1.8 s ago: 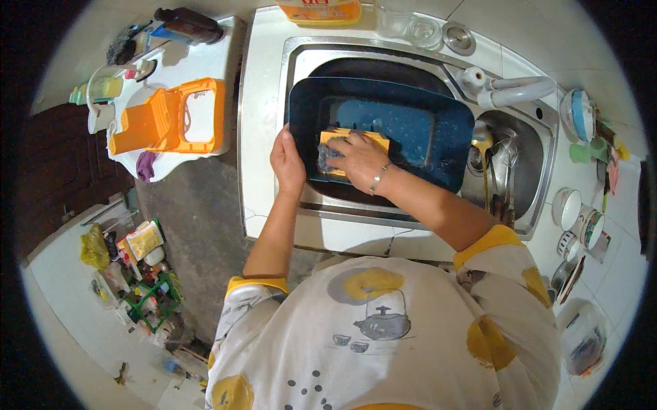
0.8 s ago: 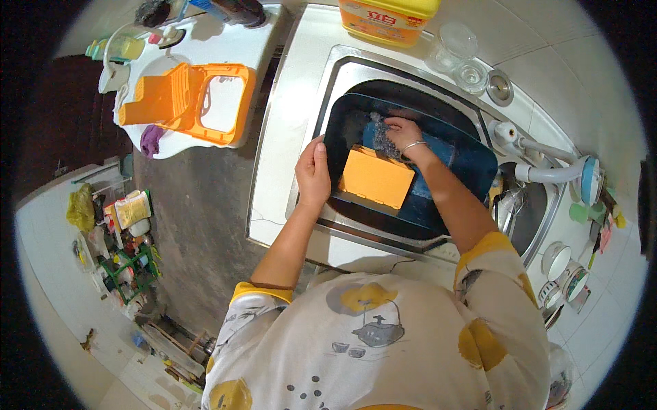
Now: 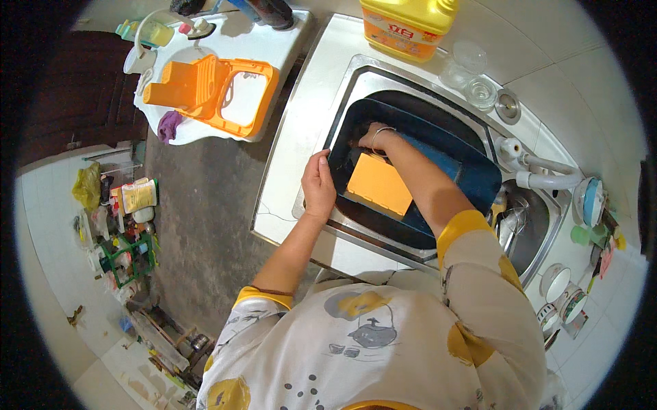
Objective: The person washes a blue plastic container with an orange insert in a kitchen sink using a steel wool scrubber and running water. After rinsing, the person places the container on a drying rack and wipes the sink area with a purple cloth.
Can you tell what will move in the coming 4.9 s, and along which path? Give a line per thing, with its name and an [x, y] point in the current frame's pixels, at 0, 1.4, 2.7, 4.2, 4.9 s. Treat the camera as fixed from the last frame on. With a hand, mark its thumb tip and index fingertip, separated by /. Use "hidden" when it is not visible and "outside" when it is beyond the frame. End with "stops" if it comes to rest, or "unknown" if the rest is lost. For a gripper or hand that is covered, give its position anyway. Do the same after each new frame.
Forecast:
steel wool scrubber: [358, 138] [383, 128] [376, 136] [383, 168] [389, 156]
right hand: [354, 144]/[371, 137] [367, 131]/[381, 128] [371, 145]/[374, 133] [383, 180]/[374, 161] [389, 164]/[391, 146]

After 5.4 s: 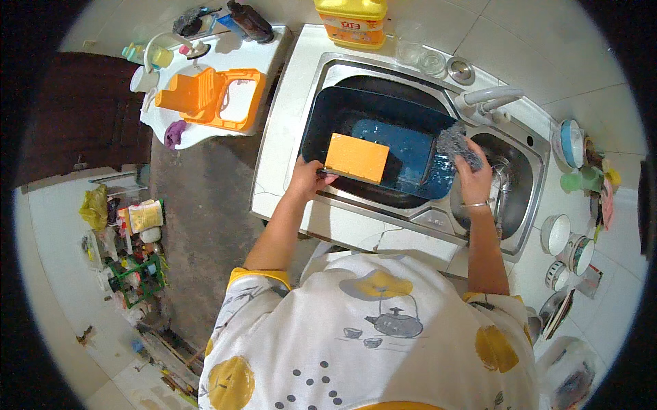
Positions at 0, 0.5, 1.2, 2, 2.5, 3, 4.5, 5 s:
blue plastic container with orange insert: [382, 141] [379, 149] [420, 176] [437, 170] [433, 157] [445, 177] [454, 181] [445, 193]
steel wool scrubber: [456, 147] [484, 163] [554, 211] [549, 212] [426, 154] [421, 146] [431, 132] [423, 146]
left hand: [321, 162]/[319, 154] [314, 168]/[314, 154] [354, 191]/[366, 178] [367, 188]/[371, 164] [365, 185]/[372, 168] [372, 188]/[381, 157] [383, 178]/[391, 149] [380, 188]/[389, 154]
right hand: [458, 157]/[463, 139] [505, 178]/[502, 162] [571, 253]/[571, 216] [549, 244]/[559, 227] [425, 171]/[434, 149] [417, 145]/[426, 141] [415, 144]/[444, 134] [423, 138]/[440, 145]

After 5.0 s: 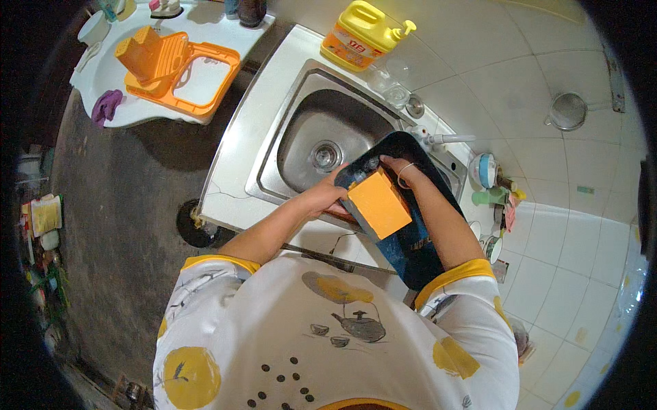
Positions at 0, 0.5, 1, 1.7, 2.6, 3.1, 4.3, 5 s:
blue plastic container with orange insert: [402, 205] [409, 198] [416, 188] [418, 182] [418, 186] [407, 181] [352, 152] [342, 137]
steel wool scrubber: [372, 164] [375, 163] [382, 139] [423, 198] [385, 124] [352, 153] [419, 194] [384, 181]
left hand: [347, 198]/[351, 168] [347, 197]/[350, 181] [349, 186]/[354, 174] [354, 182]/[355, 171] [353, 195]/[354, 193] [342, 190]/[345, 193] [288, 180]/[278, 134] [308, 190]/[310, 147]
right hand: [376, 158]/[384, 165] [364, 170]/[377, 164] [375, 145]/[389, 135] [421, 212]/[425, 200] [385, 139]/[385, 123] [358, 166]/[353, 141] [430, 192]/[426, 190] [376, 177]/[377, 175]

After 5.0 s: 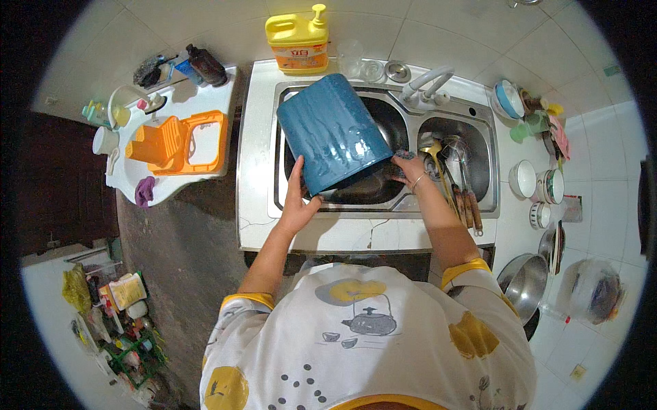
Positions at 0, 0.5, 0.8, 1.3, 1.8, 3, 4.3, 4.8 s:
blue plastic container with orange insert: [334, 135] [356, 137] [369, 151] [367, 155] [351, 151] [364, 154] [359, 130] [348, 133]
steel wool scrubber: [403, 158] [411, 142] [422, 137] [443, 141] [433, 132] [455, 153] [451, 160] [434, 151]
left hand: [316, 196]/[300, 158] [330, 148]/[320, 137] [353, 172]/[337, 145] [396, 190]/[368, 155] [401, 168]/[381, 141] [350, 157]/[355, 151] [382, 186]/[365, 161] [368, 181]/[355, 164]
right hand: [392, 157]/[395, 155] [409, 131]/[406, 127] [412, 131]/[411, 130] [444, 124]/[438, 125] [420, 127]/[425, 121] [438, 144]/[438, 138] [455, 144]/[447, 137] [439, 139]/[432, 138]

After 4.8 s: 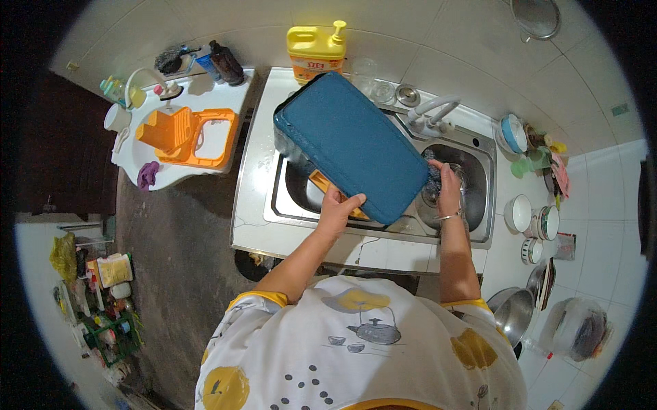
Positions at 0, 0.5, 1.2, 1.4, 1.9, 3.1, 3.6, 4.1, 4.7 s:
blue plastic container with orange insert: [351, 149] [345, 152] [346, 158] [346, 158] [347, 153] [353, 163] [341, 166] [337, 156] [340, 156]
steel wool scrubber: [432, 176] [415, 165] [406, 156] [403, 154] [395, 146] [327, 106] [392, 148] [386, 131] [355, 123]
left hand: [364, 197]/[354, 179] [354, 180]/[352, 178] [334, 194]/[334, 199] [282, 170]/[279, 168] [326, 105]/[327, 93] [312, 115]/[319, 103] [307, 118]/[323, 111] [309, 126]/[321, 116] [292, 139]/[312, 121]
right hand: [438, 165]/[432, 163] [417, 154]/[417, 153] [408, 121]/[415, 118] [411, 141]/[414, 141] [380, 145]/[390, 139] [340, 122]/[337, 106] [389, 151]/[395, 139] [371, 132]/[377, 124] [364, 129]/[366, 122]

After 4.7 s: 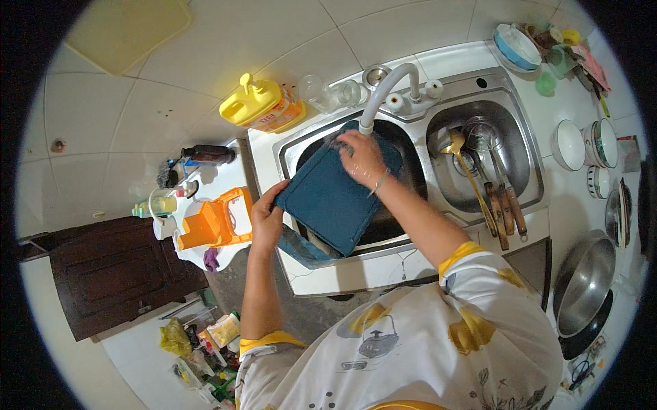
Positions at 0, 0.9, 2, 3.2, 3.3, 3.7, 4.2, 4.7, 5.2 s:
steel wool scrubber: [339, 145] [393, 149] [344, 203] [342, 210] [376, 193] [292, 194] [293, 207] [314, 178] [319, 156]
left hand: [281, 207]/[289, 181] [285, 185]/[294, 164] [284, 174]/[295, 154] [286, 171]/[298, 150] [289, 169]/[300, 149] [288, 175]/[300, 154] [288, 174]/[299, 153] [286, 180]/[299, 158] [273, 221]/[286, 194]
right hand: [351, 145]/[350, 136] [391, 158]/[395, 147] [359, 216]/[357, 205] [360, 222]/[349, 213] [377, 208]/[368, 200] [307, 210]/[300, 203] [312, 214]/[306, 210] [334, 186]/[327, 174] [330, 162]/[325, 150]

